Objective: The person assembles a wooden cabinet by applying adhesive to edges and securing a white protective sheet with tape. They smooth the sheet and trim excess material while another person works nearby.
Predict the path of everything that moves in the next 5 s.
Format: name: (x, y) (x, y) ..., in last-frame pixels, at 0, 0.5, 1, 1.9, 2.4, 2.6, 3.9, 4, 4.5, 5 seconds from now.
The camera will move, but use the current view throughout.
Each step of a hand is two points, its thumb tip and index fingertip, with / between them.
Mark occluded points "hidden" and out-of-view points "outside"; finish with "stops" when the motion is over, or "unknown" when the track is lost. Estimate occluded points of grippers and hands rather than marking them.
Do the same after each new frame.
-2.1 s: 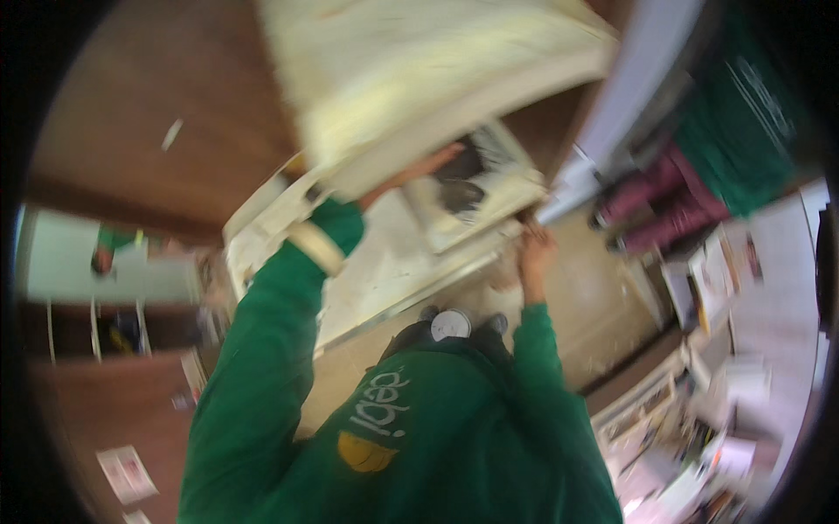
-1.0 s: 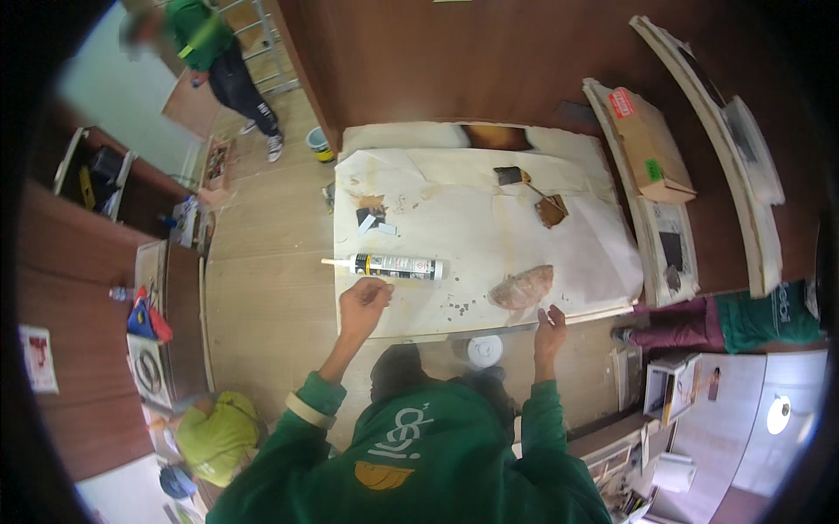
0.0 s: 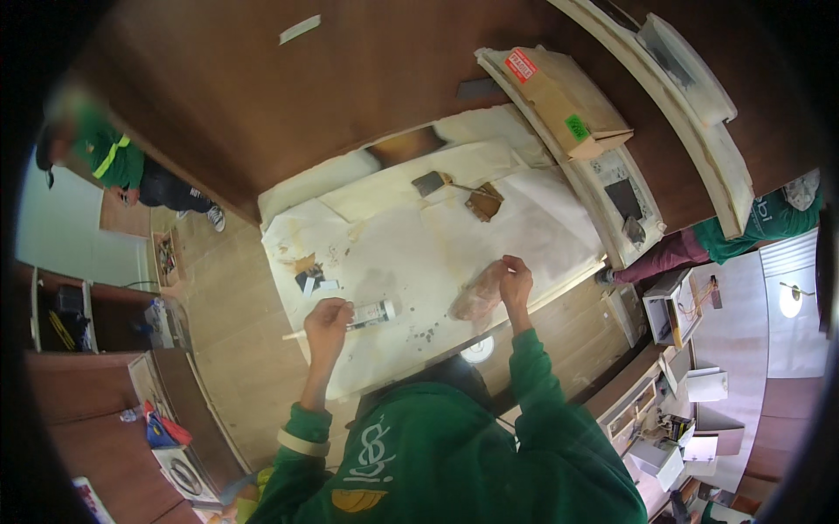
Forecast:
large white protective paper sheet: (413, 255) (413, 255) (413, 255) (434, 265) (418, 249) (421, 248) (411, 272) stops
black scraper with taped handle: (430, 183) (430, 185) (428, 220) (419, 236) stops
thin metal rod: (472, 190) (476, 194) (471, 217) (463, 220) stops
brown stained square piece: (484, 202) (484, 206) (483, 220) stops
roll of masking tape: (303, 444) (347, 308) (346, 310) (303, 306) (291, 286) (290, 274) (267, 317) (268, 318) (259, 324) (268, 314)
left hand: (350, 306)/(347, 304) (427, 208)/(415, 191) (431, 229)/(424, 205) (372, 224)/(364, 198) (340, 185)/(340, 180) (340, 171)/(335, 169) (306, 229)/(308, 212) (307, 229)/(310, 207) (310, 241)/(316, 221) (310, 233)/(316, 219)
right hand: (502, 262)/(508, 255) (500, 211)/(505, 203) (512, 228)/(507, 222) (498, 149)/(494, 138) (479, 146)/(476, 134) (486, 151)/(485, 137) (514, 175)/(517, 154) (514, 179)/(517, 157) (515, 185)/(520, 173) (512, 183)/(522, 179)

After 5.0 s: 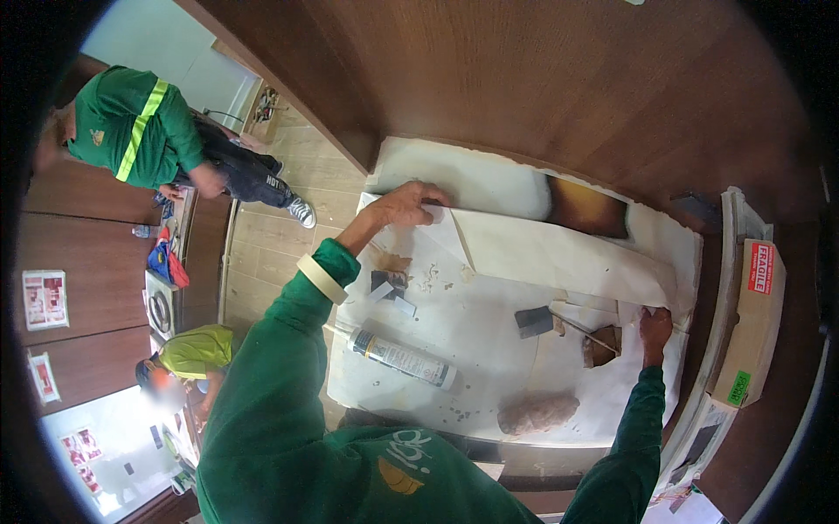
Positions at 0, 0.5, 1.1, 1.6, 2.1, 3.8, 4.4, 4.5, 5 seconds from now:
large white protective paper sheet: (496, 312) (494, 306) (493, 307) (493, 306) (493, 307) (524, 292) stops
roll of masking tape: (323, 279) (300, 241) (278, 243) (265, 266) (291, 310) (360, 262) (382, 265) stops
left hand: (426, 221)/(443, 208) (413, 191)/(424, 179) (399, 185)/(406, 181) (378, 182)/(374, 171) (382, 193)/(377, 176) (488, 214)/(497, 196) (500, 222)/(502, 202) stops
right hand: (643, 308)/(653, 311) (642, 309)/(655, 308) (642, 307)/(656, 304) (641, 308)/(655, 304) (641, 308)/(654, 305) (628, 343)/(632, 342) (617, 337)/(617, 336) (626, 320)/(632, 319) (610, 291)/(641, 285)

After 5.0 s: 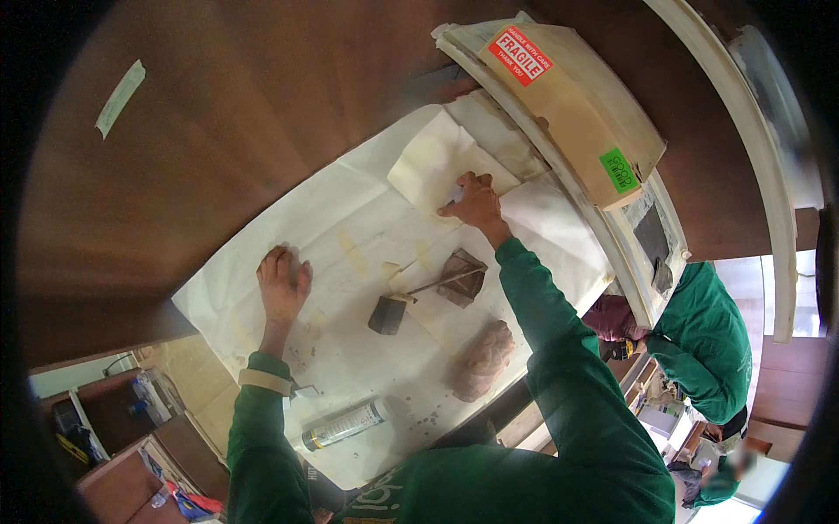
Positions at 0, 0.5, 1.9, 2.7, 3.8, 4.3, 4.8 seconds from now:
large white protective paper sheet: (380, 282) (382, 283) (346, 326) (346, 326) (346, 326) (368, 285) (373, 286)
roll of masking tape: (265, 381) (268, 380) outside outside (264, 466) (288, 391) (290, 389)
left hand: (303, 265)/(291, 253) (303, 264)/(291, 252) (349, 497)/(346, 492) (281, 440)/(288, 431) (259, 362)/(257, 354) (287, 304)/(268, 298) (286, 312)/(267, 306)
right hand: (442, 213)/(464, 179) (444, 214)/(466, 187) (458, 183)/(463, 172) (326, 471)/(318, 455) (457, 370)/(459, 355) (438, 202)/(446, 184) (423, 211)/(432, 190)

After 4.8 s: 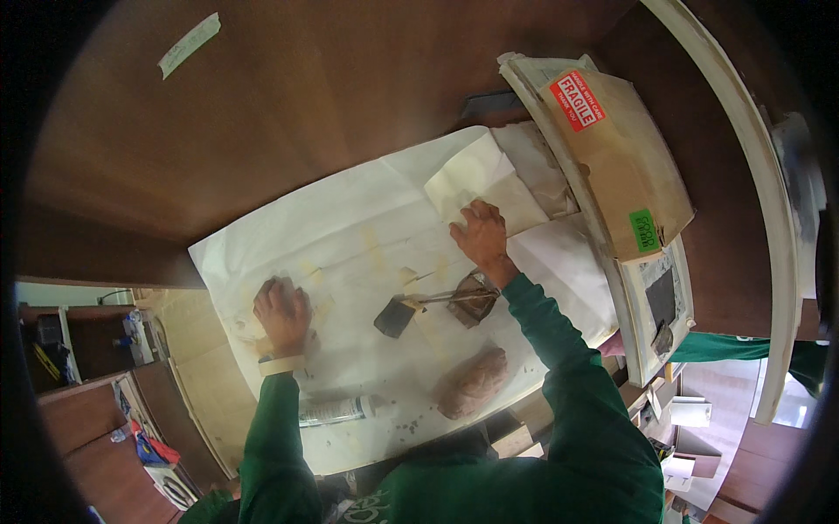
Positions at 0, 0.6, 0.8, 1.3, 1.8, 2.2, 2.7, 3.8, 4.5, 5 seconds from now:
right hand: (451, 228)/(464, 210) (493, 200)/(501, 196) (532, 183)/(544, 184) (572, 168)/(588, 153) (524, 224)/(541, 214) (576, 191)/(595, 185) (562, 216)/(593, 203) (579, 226)/(587, 219) (560, 245)/(573, 235) (503, 282)/(507, 273)

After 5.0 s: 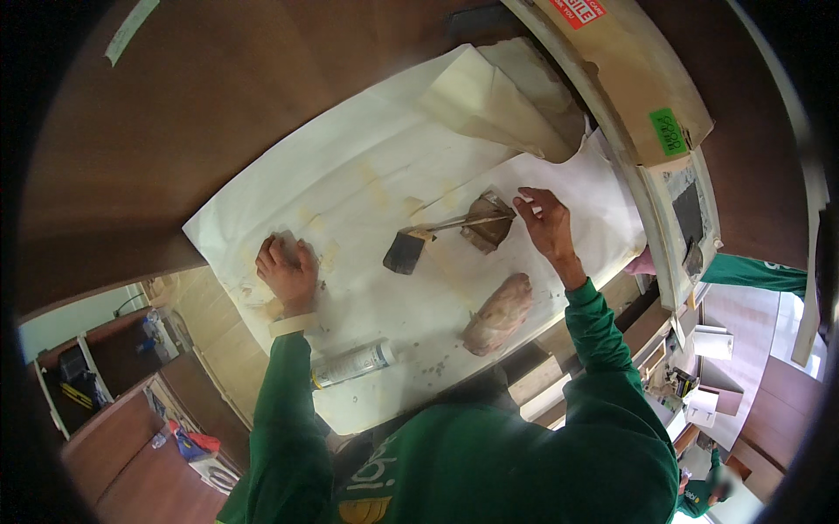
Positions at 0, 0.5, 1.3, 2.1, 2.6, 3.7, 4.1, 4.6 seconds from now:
white adhesive cartridge: (351, 363) (351, 363) (351, 363) (342, 337) stops
thin metal rod: (465, 221) (447, 215) (409, 225) (393, 260) (406, 269) (402, 255) (405, 273) (405, 268)
brown stained square piece: (488, 223) (488, 223) (421, 260) (391, 305) stops
roll of masking tape: (294, 325) (295, 323) (290, 359) (324, 402) (319, 387) (319, 359) (315, 353) (300, 391)
small white strips: hidden hidden (313, 311) (313, 311) hidden (321, 302) (331, 304) (319, 329)
left hand: (299, 244)/(279, 238) (301, 243)/(279, 236) (300, 286)/(285, 275) (346, 353)/(328, 332) (325, 321)/(298, 309) (309, 312)/(311, 299) (324, 310)/(327, 302) (318, 343)/(314, 338)
right hand: (517, 201)/(521, 191) (502, 222)/(502, 217) (448, 250)/(447, 249) (417, 280)/(415, 280) (424, 291)/(425, 286) (435, 284)/(434, 278) (432, 289)/(431, 285) (428, 295)/(428, 290)

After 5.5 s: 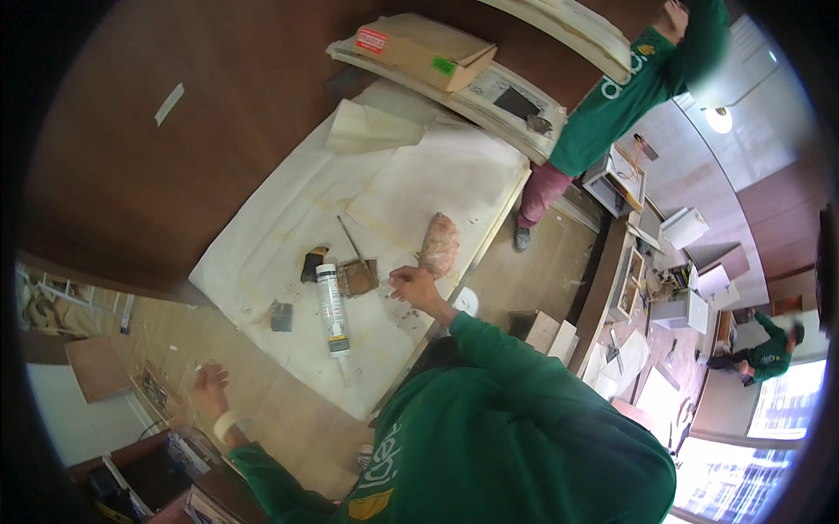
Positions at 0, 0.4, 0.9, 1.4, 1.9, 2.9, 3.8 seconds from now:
roll of masking tape: (227, 424) (291, 399) (404, 303) (471, 299) (508, 292) (565, 280) (544, 261)
left hand: (209, 365)/(211, 363) (300, 324)/(300, 321) (418, 247)/(419, 246) (483, 280)/(481, 276) (519, 280)/(526, 277) (555, 280)/(551, 264) (405, 181)/(401, 176)
right hand: (393, 279)/(392, 277) (428, 294)/(425, 293) (433, 343)/(437, 318) (492, 321)/(493, 305) (526, 310)/(523, 302) (569, 292)/(560, 281) (531, 259)/(524, 257)

